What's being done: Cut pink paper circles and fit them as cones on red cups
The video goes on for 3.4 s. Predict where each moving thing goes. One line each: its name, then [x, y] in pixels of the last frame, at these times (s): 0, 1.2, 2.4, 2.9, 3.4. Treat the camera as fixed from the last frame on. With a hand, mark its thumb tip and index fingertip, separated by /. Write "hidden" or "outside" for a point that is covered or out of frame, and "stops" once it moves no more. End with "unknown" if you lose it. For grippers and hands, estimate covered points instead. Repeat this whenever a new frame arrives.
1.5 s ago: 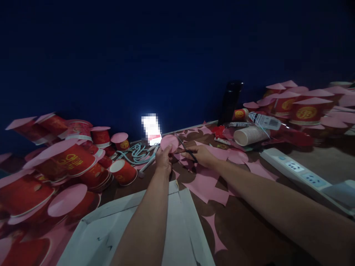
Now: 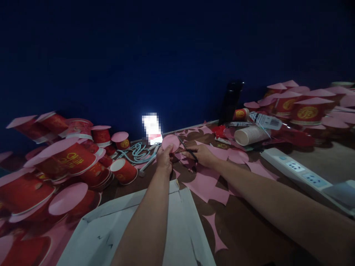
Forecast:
pink paper circle: [171, 143] [174, 145] [177, 147] [168, 146] [166, 147]
black-handled scissors: [188, 151] [196, 148] [195, 158] stops
left hand: [174, 144]/[171, 143] [175, 147]/[172, 144] [177, 150]/[175, 148] [167, 149]/[165, 145] [166, 149]/[164, 145]
right hand: [182, 153]/[181, 152] [197, 151]/[199, 143] [184, 148]/[183, 148] unknown

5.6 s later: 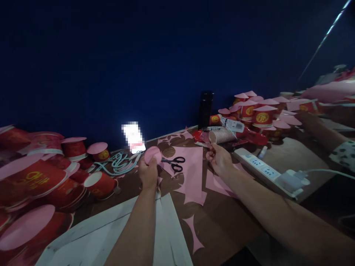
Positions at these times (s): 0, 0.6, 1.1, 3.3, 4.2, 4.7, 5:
pink paper circle: [153, 155] [152, 156] [153, 156] hidden [146, 154] stops
black-handled scissors: [174, 163] [174, 163] [174, 163] [174, 163] [170, 160] [167, 156] [167, 156]
white pen: hidden hidden hidden [173, 142] [172, 149] stops
right hand: [212, 142]/[214, 145] [204, 158]/[205, 164] [197, 165]/[196, 161] [174, 149]/[176, 149] [174, 162]/[171, 158] [168, 162]/[166, 156] [168, 157]/[167, 154]

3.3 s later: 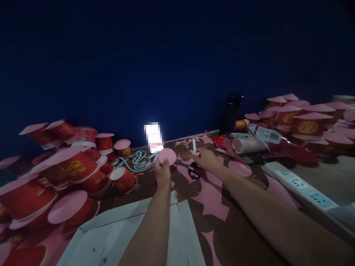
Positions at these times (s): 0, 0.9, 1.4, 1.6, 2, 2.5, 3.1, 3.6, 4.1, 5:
black-handled scissors: [190, 170] [191, 165] [190, 162] [189, 162] [186, 171] stops
white pen: [194, 146] [193, 154] stops
right hand: [194, 154]/[195, 154] [194, 168]/[190, 162] [189, 168]/[186, 160] [189, 163]/[186, 159] [182, 172]/[181, 168] [182, 174]/[179, 170] stops

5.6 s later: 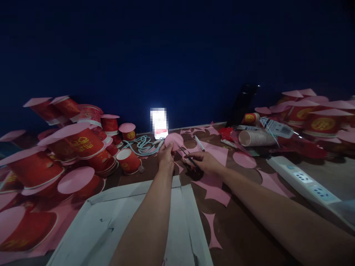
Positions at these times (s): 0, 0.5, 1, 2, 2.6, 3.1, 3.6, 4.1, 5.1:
pink paper circle: [174, 142] [174, 142] [175, 142] [169, 143] [169, 143] [176, 144] [177, 145] [177, 145] [185, 155]
black-handled scissors: [190, 158] [190, 158] [190, 158] [193, 160] [205, 153] [203, 152] [202, 157] stops
left hand: [173, 141]/[170, 142] [174, 141]/[171, 142] [174, 141]/[171, 142] [168, 142]/[167, 144] [168, 143]/[167, 144] [173, 145]/[171, 142] [175, 146]/[173, 143] [175, 146]/[173, 143] [181, 157]/[178, 147]
right hand: [186, 161]/[184, 157] [186, 161]/[184, 157] [186, 161]/[183, 157] [193, 166]/[192, 160] [206, 157]/[205, 154] [202, 156]/[202, 154] [226, 142]/[224, 140] [219, 141]/[220, 137] [217, 133]/[214, 140]

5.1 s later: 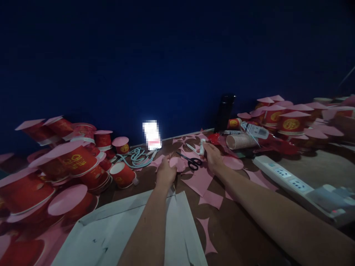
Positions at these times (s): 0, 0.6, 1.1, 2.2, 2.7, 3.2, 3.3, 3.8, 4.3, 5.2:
white glue stick: [202, 147] [188, 156] [184, 158] [190, 153] [190, 154] [192, 153] [191, 153] [191, 154] [191, 154] [187, 161]
left hand: [174, 166]/[170, 156] [174, 164]/[171, 157] [176, 154]/[178, 154] [176, 155]/[178, 159] [175, 162]/[177, 159] [174, 167]/[175, 164] [173, 167]/[176, 165] [179, 172]/[179, 170] [178, 168]/[178, 172] [178, 172]/[178, 170]
right hand: [203, 140]/[202, 146] [188, 154]/[186, 149] [185, 161]/[181, 153] [191, 148]/[190, 155] [190, 150]/[188, 148] [188, 153]/[190, 152] [187, 154]/[188, 152] [187, 155]/[189, 152] [187, 154]/[189, 150] [183, 156]/[183, 156]

